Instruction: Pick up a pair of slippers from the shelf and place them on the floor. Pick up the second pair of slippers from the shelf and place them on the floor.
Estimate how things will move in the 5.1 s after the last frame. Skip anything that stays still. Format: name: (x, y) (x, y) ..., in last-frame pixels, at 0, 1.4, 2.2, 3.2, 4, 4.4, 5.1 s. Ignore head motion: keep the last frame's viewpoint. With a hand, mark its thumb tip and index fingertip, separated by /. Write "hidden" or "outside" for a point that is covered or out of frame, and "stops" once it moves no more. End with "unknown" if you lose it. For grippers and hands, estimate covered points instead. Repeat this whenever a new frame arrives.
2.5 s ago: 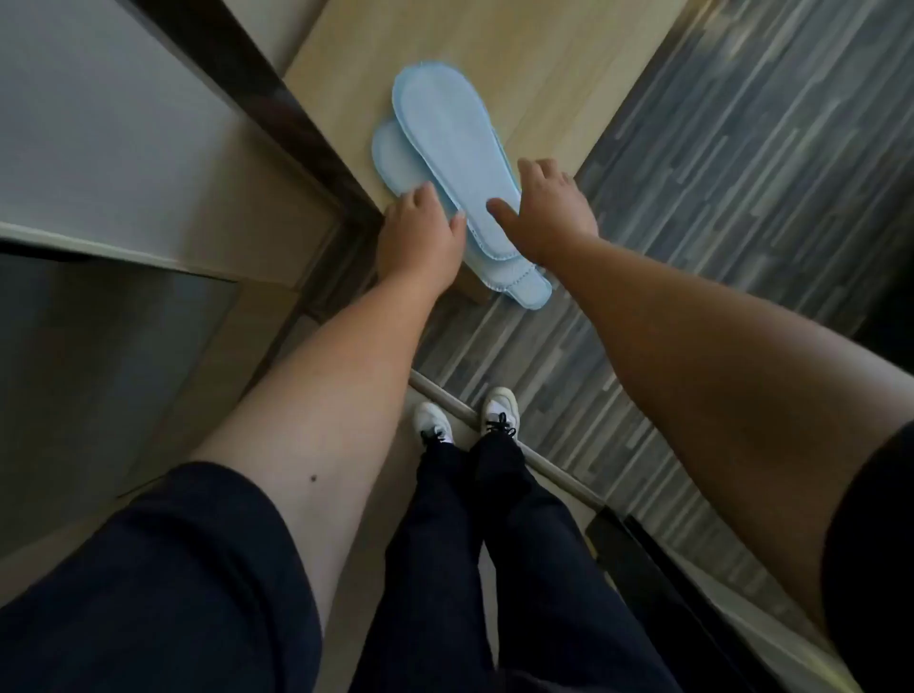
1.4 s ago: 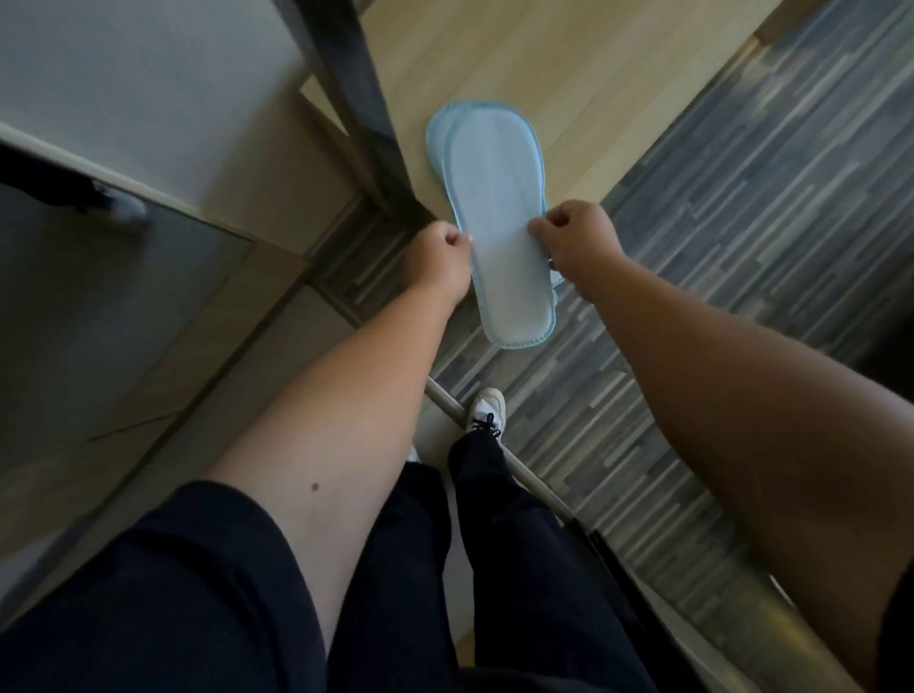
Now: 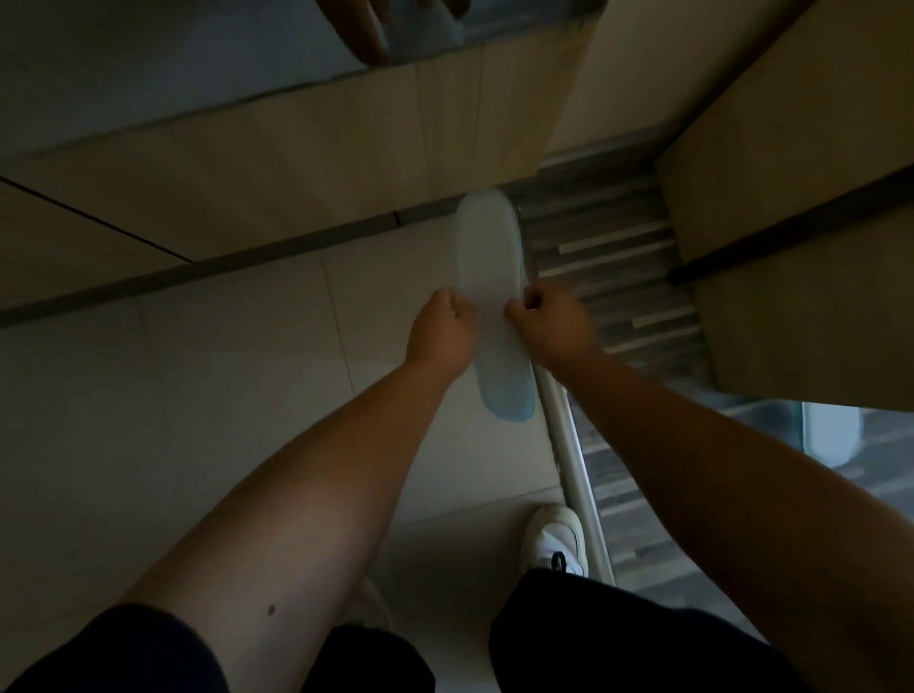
blue slipper with white sole: (494, 303) (481, 295) (479, 278) stops
blue slipper with white sole: outside outside outside outside outside outside (230, 508)
left hand: (465, 296)/(468, 308) (455, 284)/(447, 295) (480, 454)/(430, 321) unknown
right hand: (508, 306)/(520, 314) (500, 279)/(512, 281) (576, 395)/(637, 289) unknown

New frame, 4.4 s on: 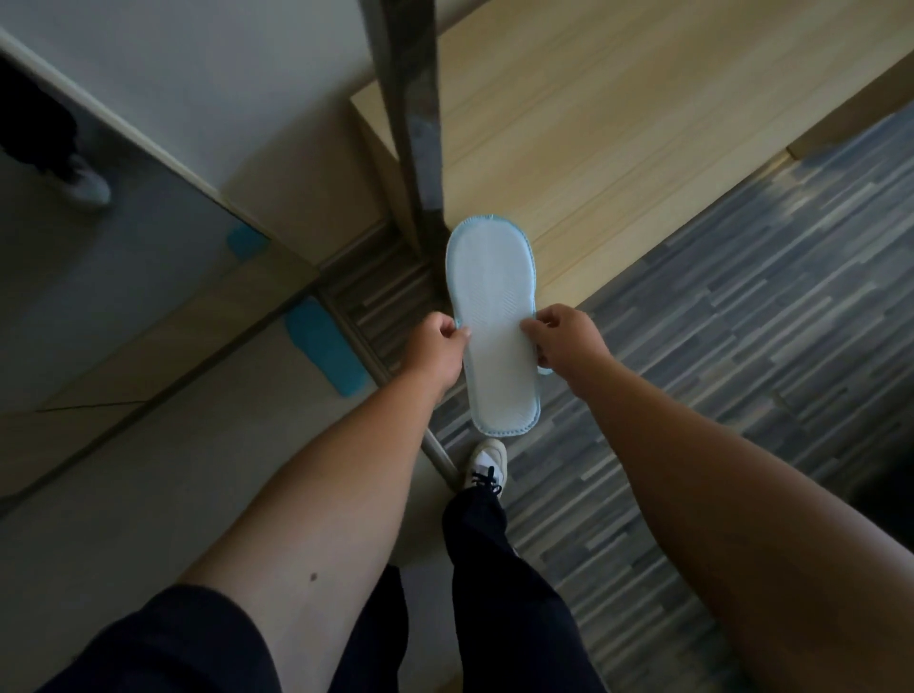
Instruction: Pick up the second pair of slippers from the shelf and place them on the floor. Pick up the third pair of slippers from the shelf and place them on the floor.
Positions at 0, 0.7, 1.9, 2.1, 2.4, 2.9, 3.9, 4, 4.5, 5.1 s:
blue slipper with white sole: (496, 326) (184, 479) (276, 395) (279, 390) (279, 388) (268, 394) stops
left hand: (468, 326)/(461, 330) (136, 497)/(130, 514) (244, 400)/(254, 404) (248, 392)/(253, 399) (245, 392)/(251, 400) (228, 401)/(233, 407) (141, 603)/(116, 511) (219, 588)/(200, 496) (578, 536)/(569, 447) (652, 357)/(634, 284)
right hand: (524, 322)/(528, 328) (187, 479)/(186, 485) (270, 381)/(278, 386) (275, 376)/(283, 379) (275, 373)/(286, 370) (271, 374)/(286, 373) (217, 572)/(269, 491) (301, 559)/(354, 485) (650, 521)/(704, 468) (726, 354)/(769, 300)

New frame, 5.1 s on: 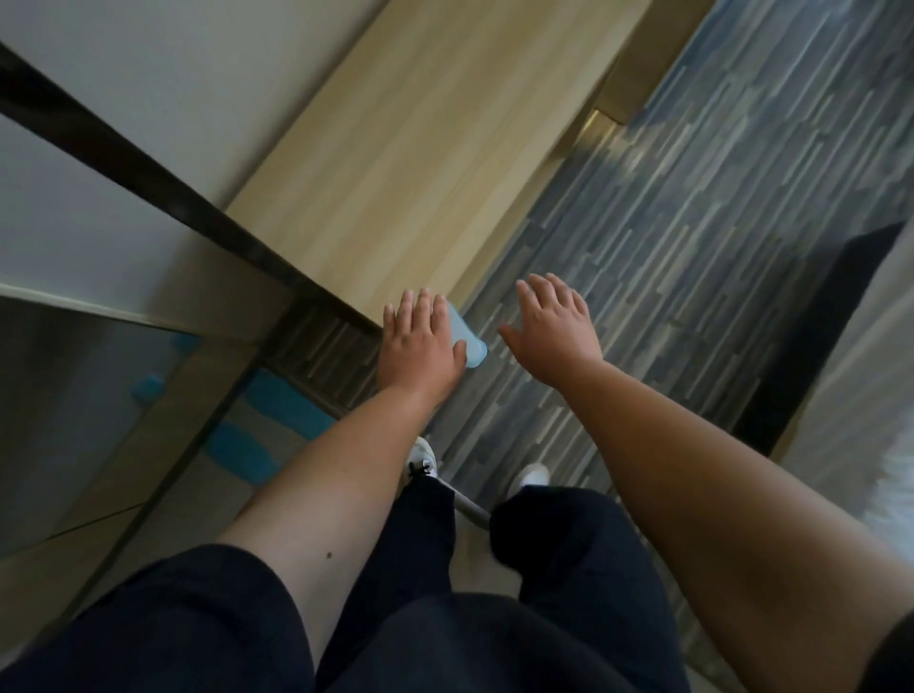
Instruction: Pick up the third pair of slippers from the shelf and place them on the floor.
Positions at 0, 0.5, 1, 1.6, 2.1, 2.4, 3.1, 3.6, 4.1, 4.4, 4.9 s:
blue slipper with white sole: (467, 340) (467, 340) (467, 340) (444, 323) (447, 323) (478, 319) (468, 492) outside outside outside outside
left hand: (459, 338)/(435, 294) (486, 324)/(447, 311) (501, 352)/(477, 348) (446, 342)/(445, 349) (447, 338)/(446, 341) (471, 337)/(472, 337) (457, 537)/(472, 535) outside outside outside outside
right hand: (501, 321)/(524, 276) (529, 267)/(520, 232) (505, 320)/(503, 303) (457, 324)/(459, 317) (461, 319)/(462, 320) (496, 320)/(498, 320) (478, 469)/(482, 470) (320, 686)/(332, 672) outside outside outside

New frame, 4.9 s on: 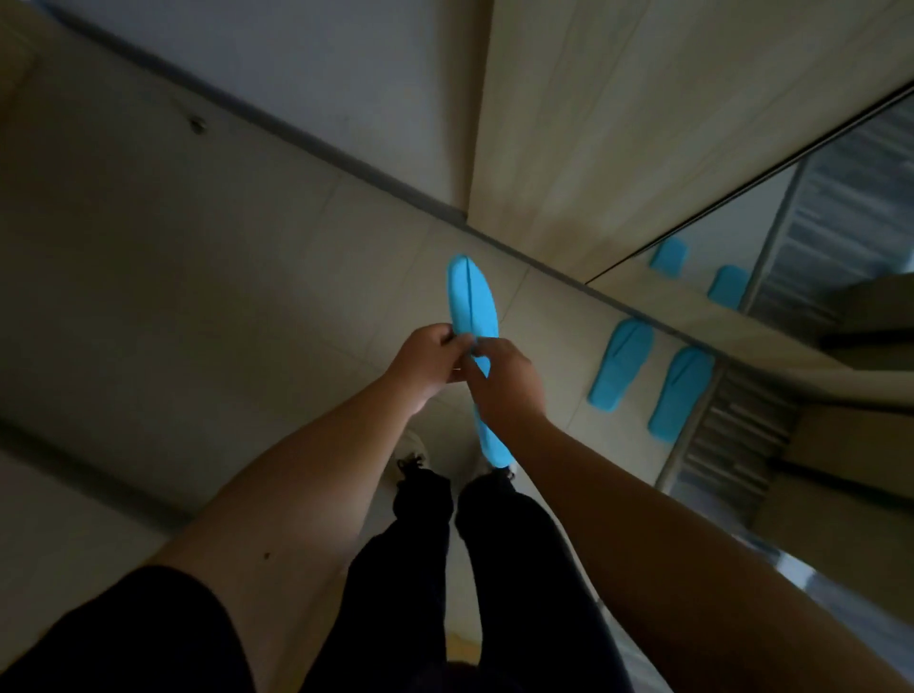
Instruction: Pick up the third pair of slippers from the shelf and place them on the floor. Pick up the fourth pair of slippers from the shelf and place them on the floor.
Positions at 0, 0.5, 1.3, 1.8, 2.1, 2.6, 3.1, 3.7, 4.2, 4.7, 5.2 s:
blue slipper with white sole: (478, 343) (485, 307) (489, 301) (490, 300) (490, 300) (496, 292) stops
left hand: (469, 338)/(477, 341) (469, 283)/(469, 291) (477, 283)/(473, 287) (475, 281)/(473, 284) (477, 280)/(474, 283) (478, 286)/(468, 288) (553, 344)/(587, 284) (814, 665)/(872, 616) outside outside outside
right hand: (466, 353)/(471, 351) (506, 313)/(505, 317) (507, 301)/(504, 306) (508, 302)/(505, 305) (509, 302)/(506, 306) (525, 318)/(526, 321) (638, 407)/(691, 393) outside outside outside outside

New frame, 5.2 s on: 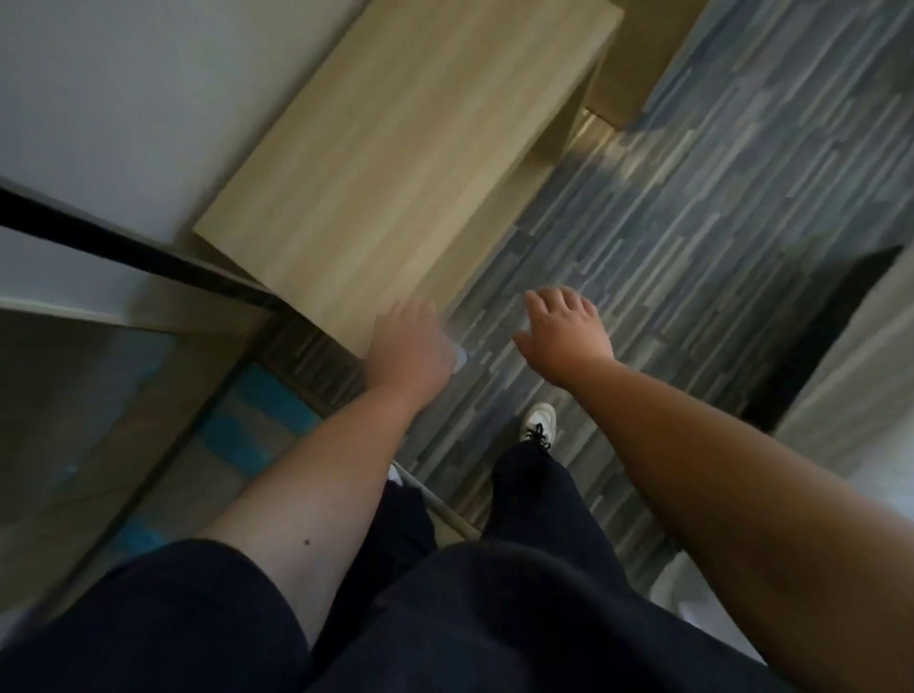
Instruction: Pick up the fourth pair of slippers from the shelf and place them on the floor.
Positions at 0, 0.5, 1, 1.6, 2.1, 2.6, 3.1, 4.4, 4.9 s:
blue slipper with white sole: (458, 357) (458, 357) (458, 357) (425, 337) (444, 340) (463, 415) (295, 620) outside outside
left hand: (447, 344)/(423, 303) (437, 311)/(402, 287) (461, 368)/(432, 368) (420, 356)/(423, 360) (435, 354)/(443, 357) (455, 442)/(469, 447) (297, 684)/(312, 674) outside outside
right hand: (516, 329)/(529, 292) (479, 296)/(479, 263) (482, 322)/(476, 302) (433, 328)/(439, 322) (447, 329)/(449, 332) (461, 401)/(462, 402) (276, 621)/(284, 621) outside outside

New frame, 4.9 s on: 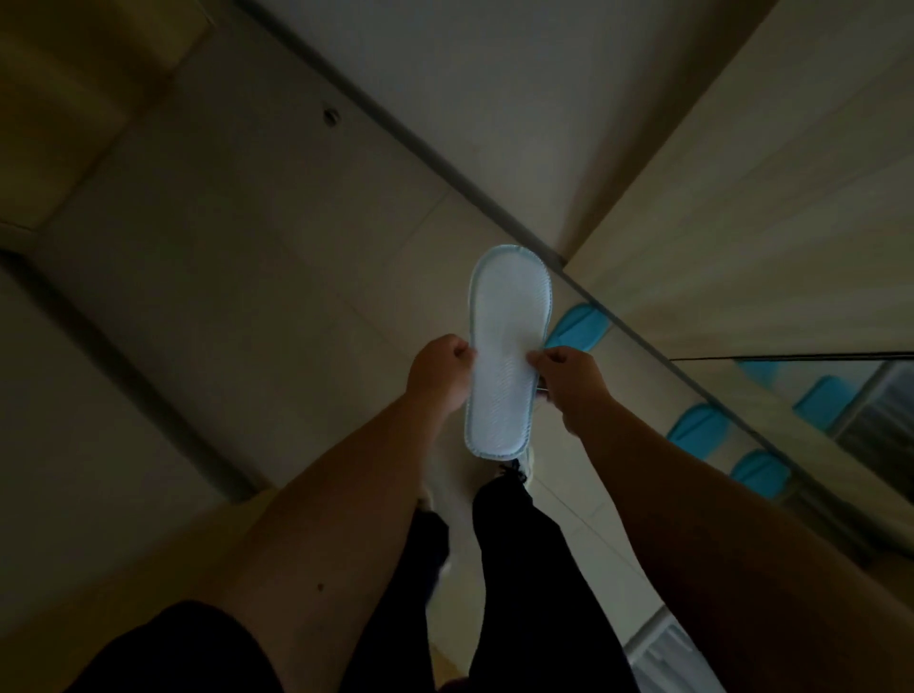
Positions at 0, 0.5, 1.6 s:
blue slipper with white sole: (506, 353) (511, 287) (514, 304)
left hand: (470, 348)/(466, 364) (513, 279)/(512, 292) (505, 285)/(504, 288)
right hand: (528, 356)/(530, 364) (500, 298)/(505, 303) (531, 308)/(528, 312)

